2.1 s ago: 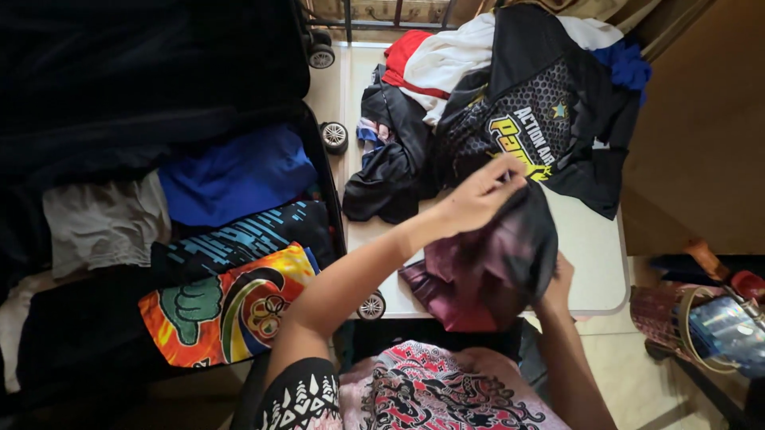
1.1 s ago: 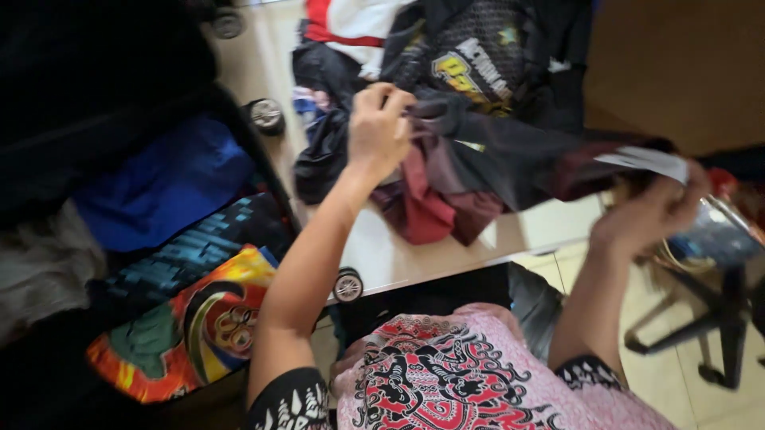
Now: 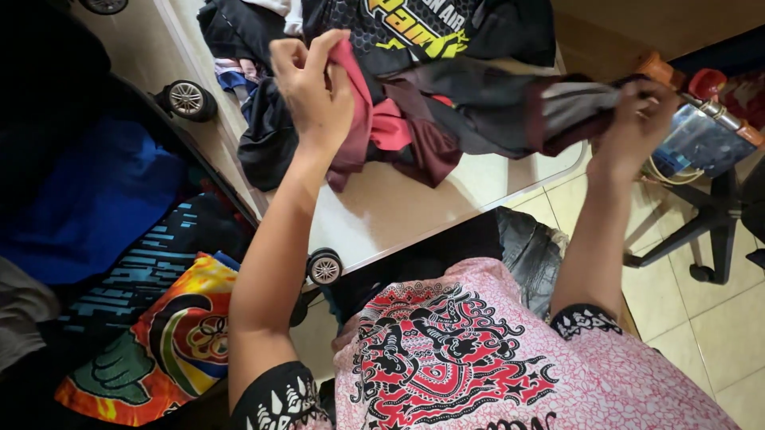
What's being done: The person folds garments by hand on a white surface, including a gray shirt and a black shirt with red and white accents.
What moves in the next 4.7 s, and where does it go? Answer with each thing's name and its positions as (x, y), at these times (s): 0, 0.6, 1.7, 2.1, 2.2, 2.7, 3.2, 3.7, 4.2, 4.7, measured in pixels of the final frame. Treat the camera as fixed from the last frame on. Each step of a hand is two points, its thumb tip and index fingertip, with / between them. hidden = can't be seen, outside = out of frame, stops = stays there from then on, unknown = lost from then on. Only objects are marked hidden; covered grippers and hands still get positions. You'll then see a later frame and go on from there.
black and maroon jersey: (472, 113) (446, 114) (448, 105) (450, 113) (458, 109) (433, 99) (455, 99) (452, 91) (438, 93) (424, 83)
left hand: (332, 68)/(342, 42) (388, 134)/(406, 109) (390, 88)/(391, 90) (396, 97)/(394, 101) (395, 99)/(394, 101) (388, 100)/(372, 85) (397, 114)/(357, 117) (378, 135)/(378, 108) (348, 62)/(350, 47) (363, 98)/(319, 50)
right hand: (631, 86)/(647, 79) (520, 151)/(523, 140) (449, 157)/(458, 173) (515, 111)/(523, 129) (562, 64)/(558, 90) (496, 7)/outside (502, 157)/(519, 147) (488, 157)/(496, 138) (551, 103)/(551, 97) (476, 138)/(494, 100)

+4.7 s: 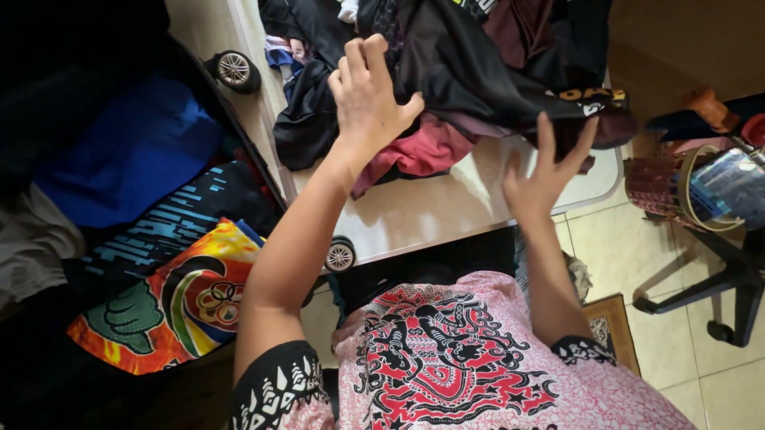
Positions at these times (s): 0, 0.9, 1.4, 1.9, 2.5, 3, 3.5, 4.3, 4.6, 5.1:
black and maroon jersey: (478, 90) (477, 101) (483, 93) (472, 90) (451, 91) (426, 90) (437, 111) (426, 110) (437, 110) (424, 113)
left hand: (415, 96)/(382, 43) (411, 80)/(379, 64) (396, 51)/outside (360, 74)/(342, 53) (351, 51)/(348, 32) (274, 41)/(274, 38) (285, 26)/(269, 26) (485, 218)/(479, 209) (472, 213)/(470, 195) (478, 187)/(485, 174)
right hand: (519, 151)/(545, 115) (558, 132)/(557, 130) (569, 131)/(568, 130) (562, 129)/(562, 127) (376, 192)/(361, 167) (453, 191)/(456, 186) (424, 235)/(428, 231) (582, 154)/(613, 160) (591, 160)/(604, 157) (597, 155)/(603, 155)

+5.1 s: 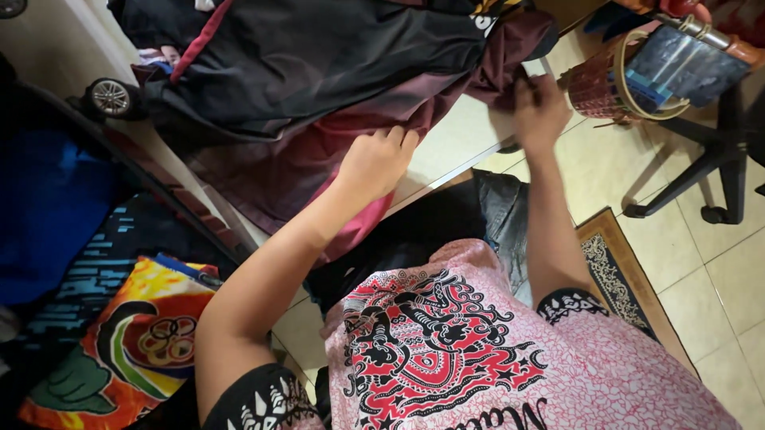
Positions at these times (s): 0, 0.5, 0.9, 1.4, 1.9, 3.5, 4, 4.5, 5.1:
black and maroon jersey: (329, 90) (337, 95) (346, 102) (339, 104) (329, 87) (346, 53) (339, 74) (335, 89) (305, 77)
left hand: (403, 155)/(407, 140) (406, 169)/(407, 164) (403, 205)/(402, 196) (392, 206)/(393, 200) (391, 166)/(386, 158) unknown
right hand: (525, 85)/(531, 83) (619, 67)/(617, 67) (616, 104)/(613, 98) (577, 112)/(581, 97) (468, 81)/(455, 72) (464, 93)/(458, 84) (441, 88)/(436, 69) (469, 82)/(466, 76) (446, 97)/(438, 91)

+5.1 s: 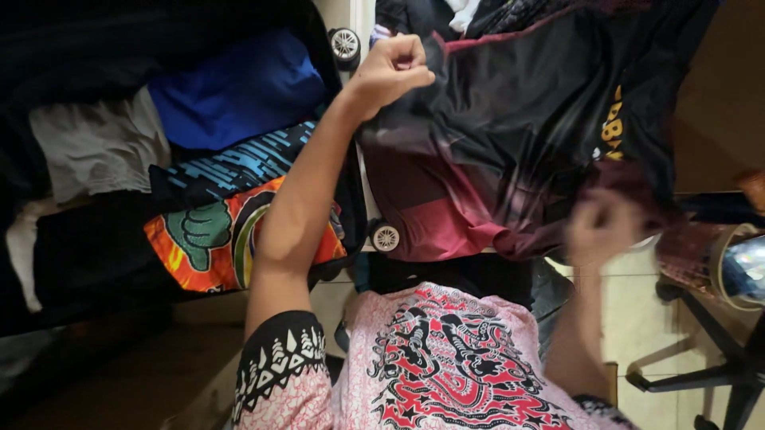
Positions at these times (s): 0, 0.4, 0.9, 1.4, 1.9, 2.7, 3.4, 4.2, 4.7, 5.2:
black and maroon jersey: (514, 131) (545, 152) (520, 152) (532, 136) (549, 97) (544, 99) (546, 115) (555, 117) (558, 113) (575, 107)
left hand: (432, 78)/(411, 72) (450, 77)/(457, 53) (403, 26)/(407, 17) (389, 13)/outside (425, 12)/outside (407, 14)/outside (441, 31)/(448, 16) (470, 57)/(472, 47) (462, 74)/(472, 63) (464, 92)/(476, 79)
right hand: (594, 209)/(591, 202) (453, 222)/(447, 204) (635, 68)/(673, 17) outside (622, 82)/(618, 80) (444, 265)/(436, 249) (510, 174)/(497, 159) (507, 163)/(534, 124) (518, 165)/(530, 150) (536, 144)/(541, 119)

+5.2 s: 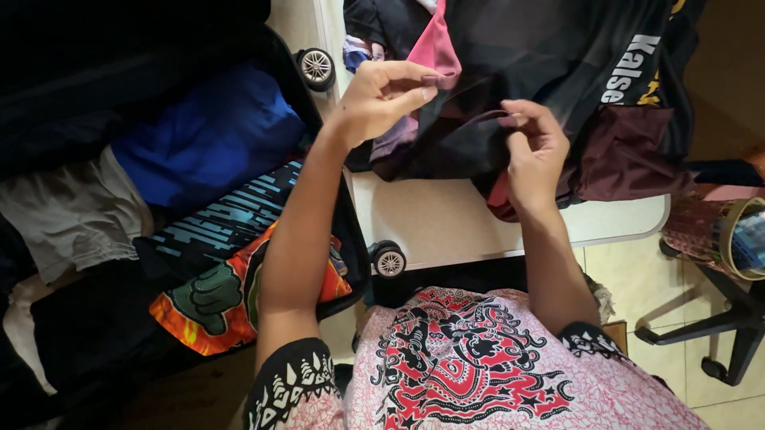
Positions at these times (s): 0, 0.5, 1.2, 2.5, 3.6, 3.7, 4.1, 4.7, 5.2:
black and maroon jersey: (544, 90) (549, 86) (548, 83) (567, 92) (536, 113) (537, 109) (540, 98) (542, 95) (530, 114)
left hand: (428, 95)/(438, 79) (449, 113)/(457, 105) (437, 124)/(454, 110) (416, 115)/(430, 97) (395, 120)/(407, 115) (395, 127)/(407, 116) (409, 126)/(417, 109) (397, 140)/(405, 132) (401, 104)/(404, 105)
right hand: (513, 131)/(512, 107) (472, 126)/(475, 116) (468, 115)/(472, 103) (462, 124)/(471, 103) (588, 179)/(603, 183) (584, 180)/(601, 182) (577, 186)/(592, 190) (607, 196)/(610, 177) (608, 191)/(609, 180)

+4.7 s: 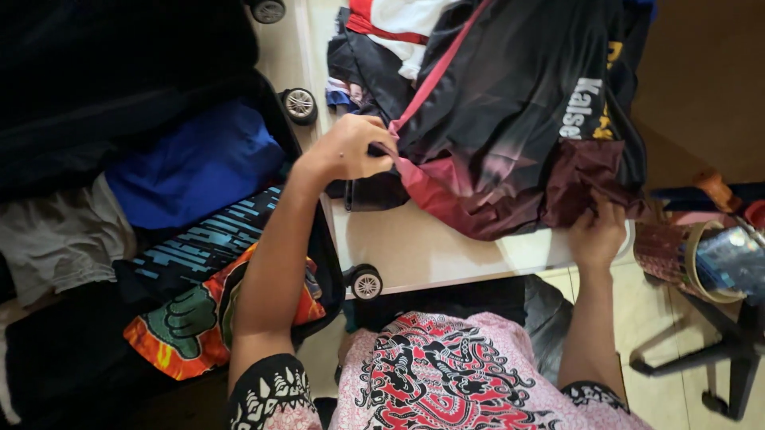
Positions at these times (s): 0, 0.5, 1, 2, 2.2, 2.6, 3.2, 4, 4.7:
black and maroon jersey: (520, 119) (510, 137) (491, 137) (465, 150) (451, 143) (458, 139) (472, 144) (480, 153) (483, 152)
left hand: (387, 162)/(394, 154) (389, 129)/(392, 130) (348, 135)/(357, 133) (457, 239)/(464, 219) (519, 232)/(525, 196) (501, 229)/(498, 210) (531, 246)/(554, 186) (555, 253)/(542, 240) (538, 259)/(576, 224)
right hand: (588, 213)/(590, 194) (589, 208)/(590, 198) (594, 207)/(594, 193) (595, 198)/(605, 197) (573, 192)/(588, 192) (598, 203)/(607, 205) (588, 238)/(583, 233) (562, 276)/(585, 245) (569, 260)/(563, 252)

